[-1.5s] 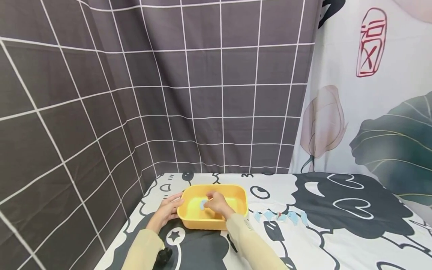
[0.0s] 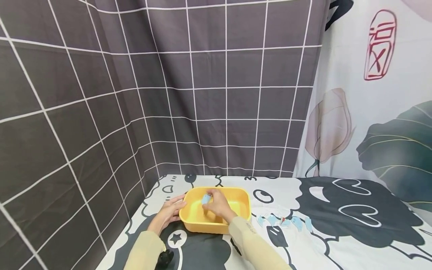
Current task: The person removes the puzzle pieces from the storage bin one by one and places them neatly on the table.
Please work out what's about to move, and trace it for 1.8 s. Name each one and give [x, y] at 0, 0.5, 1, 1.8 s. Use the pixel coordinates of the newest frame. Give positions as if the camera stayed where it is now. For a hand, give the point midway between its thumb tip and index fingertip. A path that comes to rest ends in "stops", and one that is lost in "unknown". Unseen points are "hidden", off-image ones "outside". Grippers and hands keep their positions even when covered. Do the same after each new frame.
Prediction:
light blue puzzle piece: [206, 199] [221, 191] [261, 189] [315, 217]
right hand: [207, 200] [223, 191] [263, 189] [320, 219]

